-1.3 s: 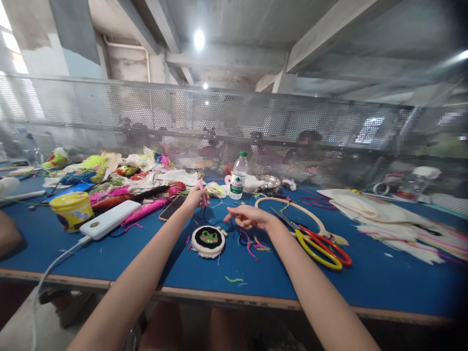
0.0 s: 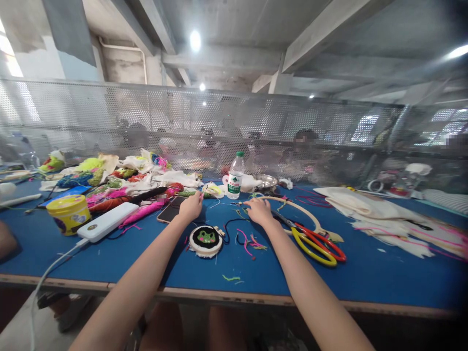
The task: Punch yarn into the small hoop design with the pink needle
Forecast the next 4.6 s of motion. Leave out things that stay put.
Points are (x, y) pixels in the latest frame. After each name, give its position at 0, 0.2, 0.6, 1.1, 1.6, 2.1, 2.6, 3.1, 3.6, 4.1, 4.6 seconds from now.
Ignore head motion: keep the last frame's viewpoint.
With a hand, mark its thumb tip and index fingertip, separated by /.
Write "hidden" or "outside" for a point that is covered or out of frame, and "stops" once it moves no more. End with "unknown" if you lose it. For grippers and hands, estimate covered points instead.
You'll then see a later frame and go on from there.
thin wire needle threader: hidden hidden hidden hidden (269, 178) (260, 171) (251, 173) (257, 174) (264, 168) (259, 164) (259, 164)
left hand: (204, 196)/(202, 198) (205, 197)/(203, 200) (205, 198)/(203, 201) (203, 197)/(201, 200) (203, 197)/(201, 200) (202, 196)/(203, 199) (207, 199)/(205, 201) (212, 204)/(218, 201) (219, 204)/(225, 204) stops
right hand: (249, 209)/(244, 205) (246, 210)/(243, 210) (247, 207)/(246, 209) (249, 197)/(248, 198) (268, 182)/(268, 180) (245, 191)/(248, 191) (237, 209)/(239, 206) (238, 194)/(241, 194) (232, 194)/(236, 194) stops

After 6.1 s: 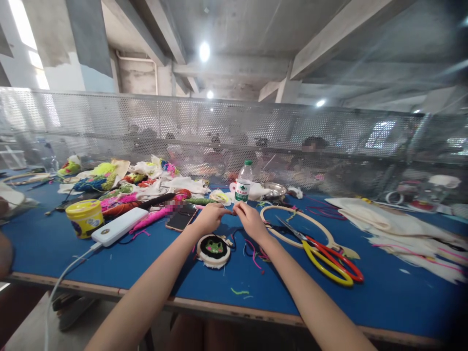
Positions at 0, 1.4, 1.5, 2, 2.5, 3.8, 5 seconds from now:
thin wire needle threader: (261, 173) (266, 173) (266, 173) (268, 175) (276, 177) (273, 174) (281, 181)

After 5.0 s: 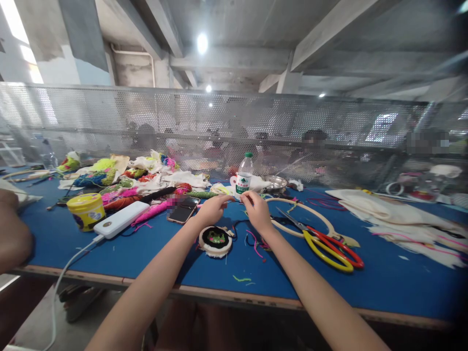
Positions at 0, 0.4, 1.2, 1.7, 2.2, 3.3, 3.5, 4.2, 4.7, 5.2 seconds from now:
left hand: (221, 207)/(236, 201) (218, 203)/(227, 196) (224, 204)/(238, 197) (223, 203)/(235, 197) (224, 205)/(237, 198) (229, 204)/(239, 196) (231, 204)/(239, 195) (226, 203)/(235, 196) stops
right hand: (243, 196)/(241, 200) (239, 205)/(246, 214) (234, 200)/(234, 198) (230, 205)/(230, 199) (233, 200)/(231, 199) (237, 198)/(239, 203) (238, 198)/(240, 204) (239, 195)/(237, 200) (236, 198)/(236, 201) (236, 200)/(237, 202)

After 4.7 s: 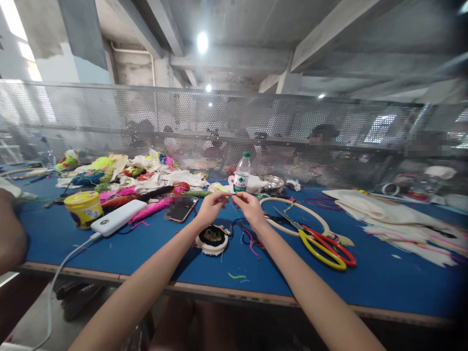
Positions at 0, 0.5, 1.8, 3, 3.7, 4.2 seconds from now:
black yarn strand: (235, 221) (235, 221) (236, 221) (236, 222) (213, 220) (219, 217)
left hand: (225, 203)/(233, 196) (225, 201)/(231, 195) (219, 202)/(229, 196) (231, 202)/(226, 206) (213, 187)/(218, 182) (211, 183)/(212, 181)
right hand: (232, 197)/(233, 200) (233, 198)/(234, 201) (230, 199)/(231, 202) (230, 196)/(237, 209) (216, 221)/(209, 218) (220, 209)/(222, 215)

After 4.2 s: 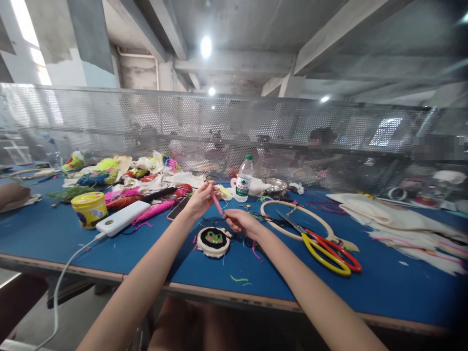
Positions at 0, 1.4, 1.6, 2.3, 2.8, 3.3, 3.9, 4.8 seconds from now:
pink punch needle: (217, 204) (217, 207) (217, 207) (220, 199) (218, 198) (238, 205) (297, 194) (217, 211)
black yarn strand: (221, 219) (223, 218) (222, 218) (236, 227) (236, 226) (236, 228) (261, 216) (284, 222)
left hand: (214, 185)/(214, 183) (217, 188)/(218, 187) (217, 189)/(219, 187) (225, 204)/(233, 199) (224, 199)/(228, 197) (236, 210)/(244, 200) (203, 252)/(220, 230) (207, 245)/(226, 222)
right hand: (223, 211)/(224, 218) (227, 209)/(224, 214) (227, 209)/(224, 214) (232, 203)/(232, 198) (234, 200)/(234, 202) (241, 193)/(243, 203) (290, 187)/(290, 192) (296, 219)/(315, 229)

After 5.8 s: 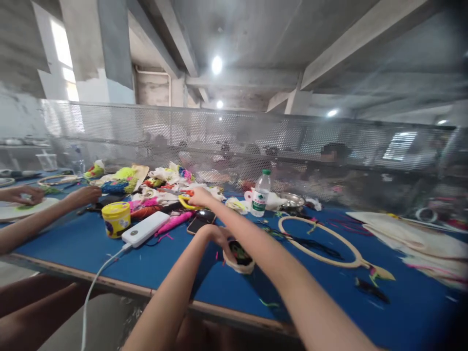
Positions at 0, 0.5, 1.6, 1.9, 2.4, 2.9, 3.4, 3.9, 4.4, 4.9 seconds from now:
pink punch needle: (238, 225) (238, 225) (273, 220) (271, 223) (279, 233) (271, 232) (270, 238) (262, 259) (261, 247) (262, 249)
small hoop with frog design: (241, 254) (242, 255) (242, 245) (242, 244) (244, 244) (244, 244) (243, 244) (245, 244) (242, 247) (242, 246)
scissors with yellow and red handles: (189, 201) (179, 198) (179, 198) (179, 198) hidden hidden hidden hidden hidden hidden
black yarn strand: (316, 246) (316, 246) (316, 246) (316, 246) (314, 239) (311, 240) (308, 238) stops
right hand: (188, 199)/(191, 197) (193, 189)/(193, 187) (265, 219)/(266, 225) (261, 225)/(257, 227) (258, 238)/(266, 243) (253, 236)/(258, 243) (251, 242)/(256, 247) (244, 254)/(251, 257) (247, 248)/(247, 252) (247, 250)/(246, 252)

